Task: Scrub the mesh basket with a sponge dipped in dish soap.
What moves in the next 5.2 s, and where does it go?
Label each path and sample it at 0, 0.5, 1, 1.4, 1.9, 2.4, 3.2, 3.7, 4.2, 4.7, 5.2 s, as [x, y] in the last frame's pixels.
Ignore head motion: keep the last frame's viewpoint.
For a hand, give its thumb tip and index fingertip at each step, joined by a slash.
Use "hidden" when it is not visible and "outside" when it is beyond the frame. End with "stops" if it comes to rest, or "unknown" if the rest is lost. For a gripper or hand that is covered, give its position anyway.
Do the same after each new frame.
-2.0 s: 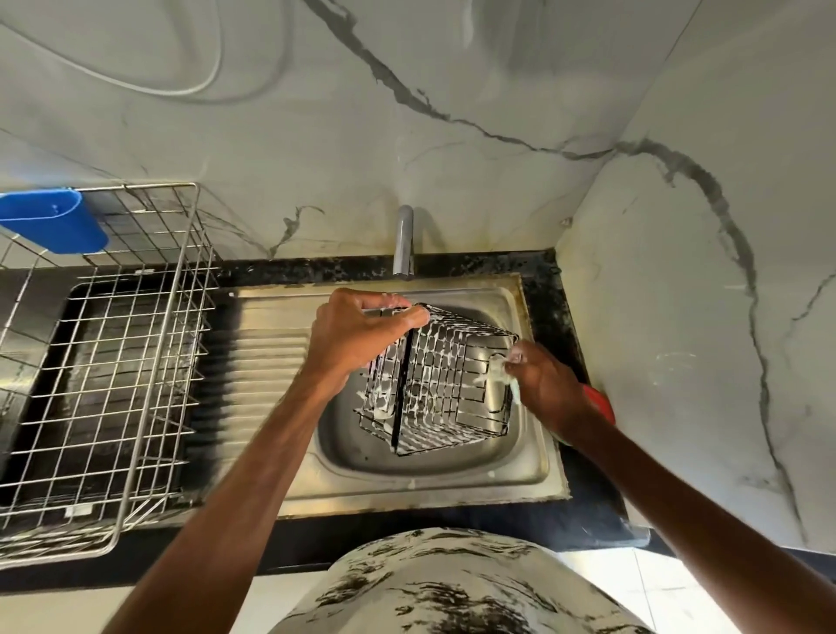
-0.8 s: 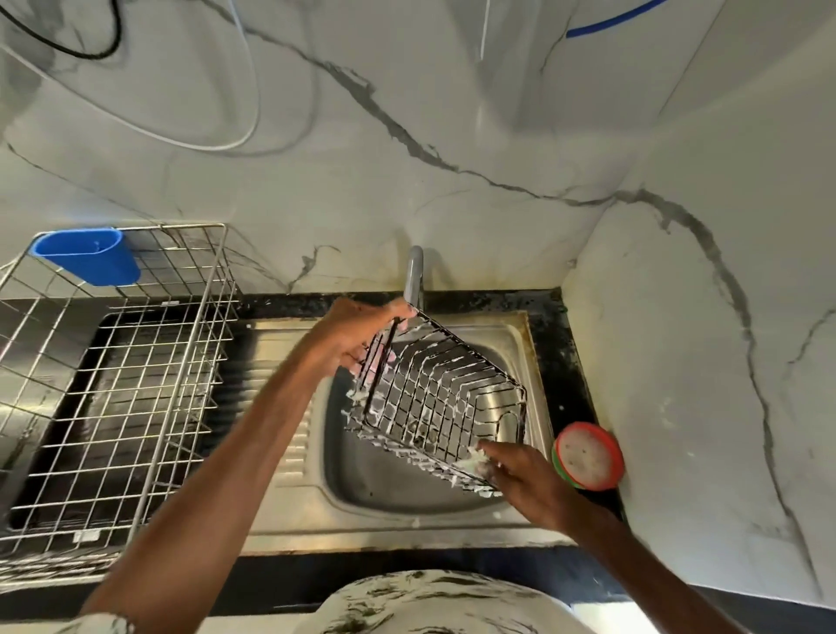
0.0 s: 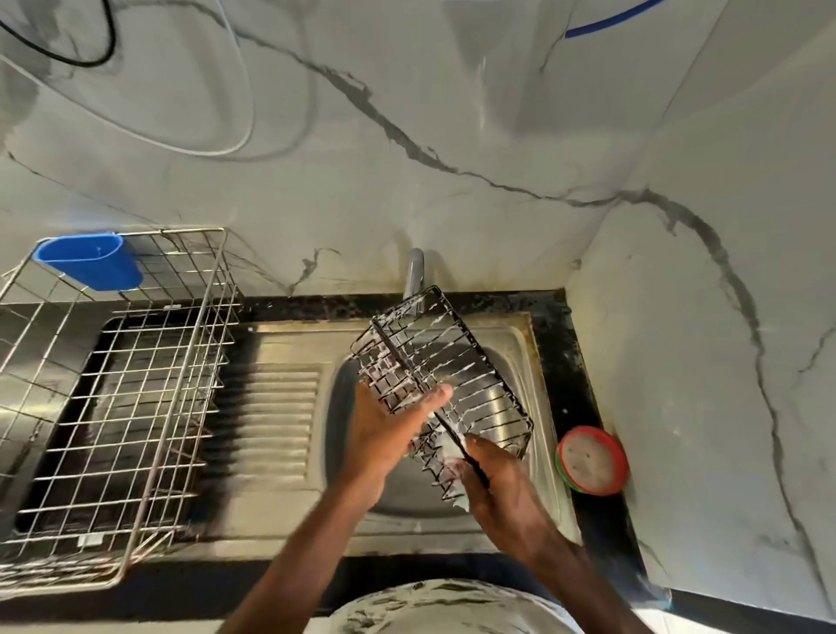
black wire mesh basket: [441, 390] [410, 418] [424, 439] [429, 441] [434, 421] [425, 407] [421, 412] [416, 400] [414, 407] [413, 410] [426, 426]
pale green soapy sponge: [453, 457] [463, 441] [440, 369] [460, 407] [463, 393] [464, 441] [469, 444] [445, 496] [487, 453] [487, 436] [489, 419]
left hand: [454, 383]/[411, 376] [411, 386]/[340, 367] [422, 392]/[373, 379] [448, 399]/[379, 367] [442, 388]/[370, 356] [423, 378]/[357, 351] [426, 388]/[365, 360] [409, 400]/[362, 377] [410, 376]/[357, 370] [408, 385]/[354, 372] [423, 402]/[368, 361]
right hand: [453, 454]/[459, 472] [473, 457]/[457, 423] [458, 383]/[439, 368] [473, 417]/[456, 411] [477, 384]/[472, 384] [513, 510]/[491, 487] [505, 486]/[483, 476] [479, 513]/[446, 500] [521, 442]/[510, 439] [501, 445]/[498, 432] [496, 401]/[495, 379]

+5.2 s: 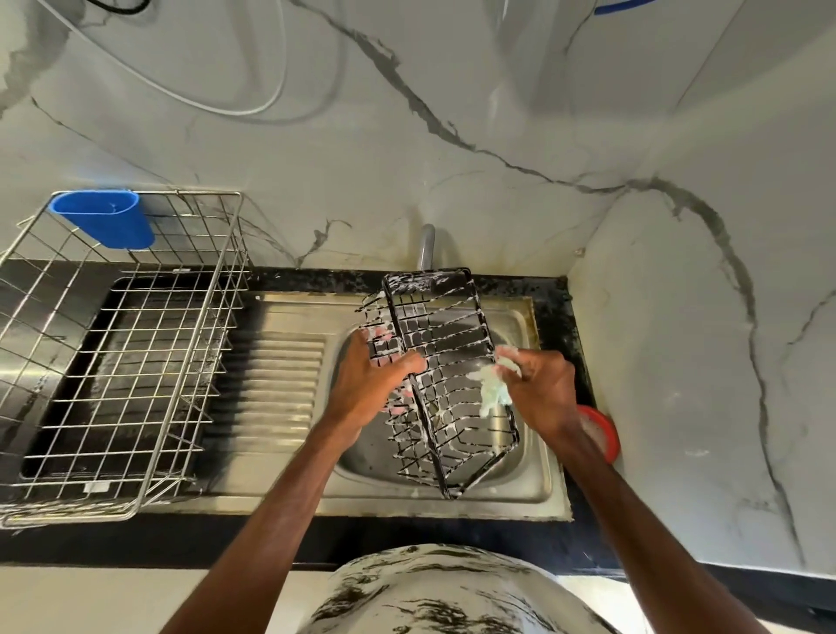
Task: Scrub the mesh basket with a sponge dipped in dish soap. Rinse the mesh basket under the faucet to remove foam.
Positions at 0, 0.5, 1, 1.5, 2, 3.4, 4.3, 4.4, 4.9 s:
black wire mesh basket: [438, 382] [445, 393] [456, 400] [442, 400] [464, 381] [448, 385] [464, 366] [463, 367] [450, 364]
pale green soapy sponge: [494, 386] [481, 312] [449, 292] [486, 309] [602, 420] hidden [569, 413] stops
left hand: [438, 355]/[382, 322] [444, 361]/[410, 327] [457, 346]/[414, 318] [439, 359]/[400, 319] [462, 358]/[429, 332] [413, 347]/[422, 344] [399, 314]/[421, 291] [399, 313]/[416, 291] [386, 309]/[385, 299]
right hand: [501, 369]/[502, 348] [497, 312]/[499, 283] [473, 292]/[448, 275] [511, 309]/[499, 287] [606, 414]/[611, 407] [487, 365]/[482, 357] [484, 369]/[480, 361] [483, 370]/[478, 363] [465, 360]/[463, 357]

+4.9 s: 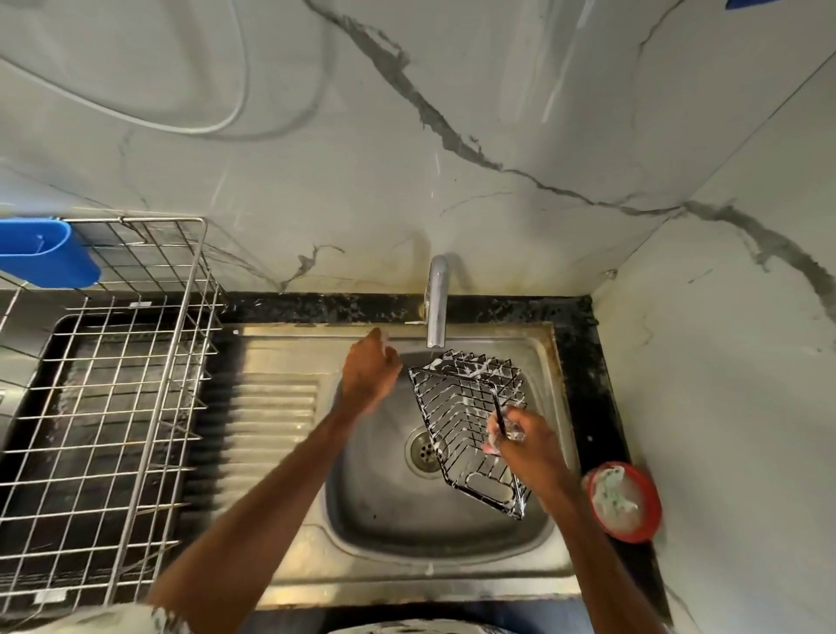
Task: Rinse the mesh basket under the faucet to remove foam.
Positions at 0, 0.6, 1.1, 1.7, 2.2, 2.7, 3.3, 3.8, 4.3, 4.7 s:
black wire mesh basket: [470, 429] [468, 400] [447, 411] [417, 416] [419, 415] [423, 421] [423, 425] [398, 395] [408, 413] [397, 390]
left hand: [389, 354]/[388, 340] [437, 348]/[456, 353] [433, 364]/[444, 366] [415, 355]/[430, 366] [408, 357]/[425, 366] [421, 365]/[435, 377] [416, 378]/[429, 379] [405, 371]/[419, 377] [419, 383]/[428, 380] [406, 369]/[414, 368]
right hand: [488, 425]/[486, 420] [454, 433]/[448, 422] [488, 447]/[486, 439] [415, 356]/[412, 350] [417, 342]/[414, 358] [420, 351]/[414, 360] [404, 363]/[406, 335] [419, 388]/[422, 354] [401, 345]/[392, 335] [435, 389]/[425, 356]

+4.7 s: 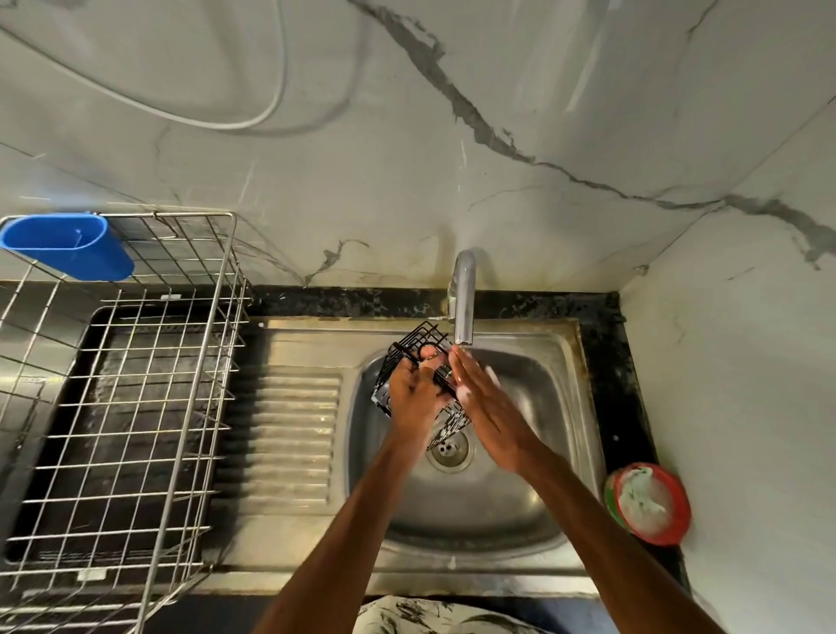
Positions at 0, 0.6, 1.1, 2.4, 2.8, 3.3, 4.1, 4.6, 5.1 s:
black wire mesh basket: [422, 386] [432, 379] [422, 376] [473, 389] [460, 406] [468, 380] [455, 405] [461, 410] [443, 383]
left hand: [432, 365]/[439, 364] [431, 362]/[443, 357] [433, 369]/[438, 366] [466, 343]/[473, 353] [470, 345]/[476, 353] [448, 344]/[457, 357] [470, 346]/[471, 357] [441, 348]/[458, 371] [419, 353]/[436, 352]
right hand: [461, 386]/[451, 353] [445, 343]/[445, 334] [438, 378]/[438, 342] [465, 382]/[473, 391] [472, 385]/[470, 388] [482, 361]/[474, 365] [466, 397]/[457, 405] [480, 405]/[474, 409] [444, 342]/[441, 327]

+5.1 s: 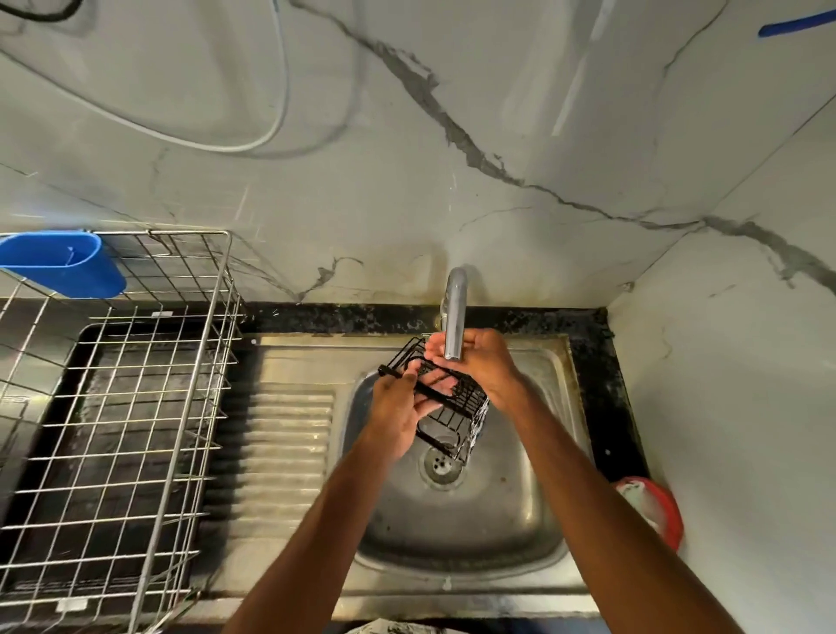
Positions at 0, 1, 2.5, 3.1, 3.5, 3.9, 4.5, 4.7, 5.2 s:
black wire mesh basket: [438, 399] [412, 386] [428, 405] [406, 399] [408, 405] [422, 403] [413, 397] [424, 396] [417, 403]
left hand: [414, 369]/[430, 368] [401, 372]/[410, 367] [396, 376]/[417, 383] [369, 377]/[393, 380] [365, 372]/[389, 381] [379, 370]/[402, 390] [368, 367]/[392, 378] [377, 359]/[400, 378] [373, 361]/[393, 376]
right hand: [438, 358]/[435, 344] [430, 408]/[458, 365] [418, 391]/[437, 357] [401, 390]/[412, 347] [439, 379]/[447, 365] [409, 377]/[414, 340] [459, 378]/[476, 371] [411, 370]/[429, 341] [417, 375]/[420, 355]

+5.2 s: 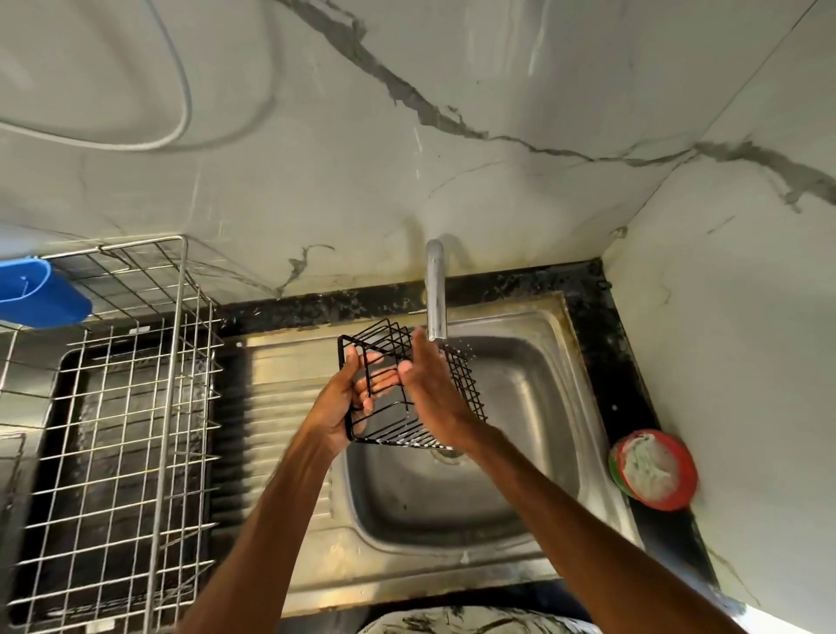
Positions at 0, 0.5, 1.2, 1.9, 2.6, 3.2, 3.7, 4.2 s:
black wire mesh basket: [409, 387] [401, 384] [445, 378] [441, 367] [419, 371] [437, 371] [414, 372] [402, 376]
left hand: [357, 351]/[381, 363] [350, 346]/[379, 357] [414, 361]/[391, 372] [425, 332]/[389, 354] [386, 339]/[354, 371] [421, 332]/[383, 357] [405, 332]/[371, 344] [378, 348]/[342, 379]
right hand: [401, 361]/[405, 338] [418, 424]/[425, 348] [459, 389]/[444, 342] [383, 388]/[418, 337] [382, 404]/[398, 350] [393, 361]/[408, 327] [457, 369]/[462, 362] [442, 342]/[450, 341]

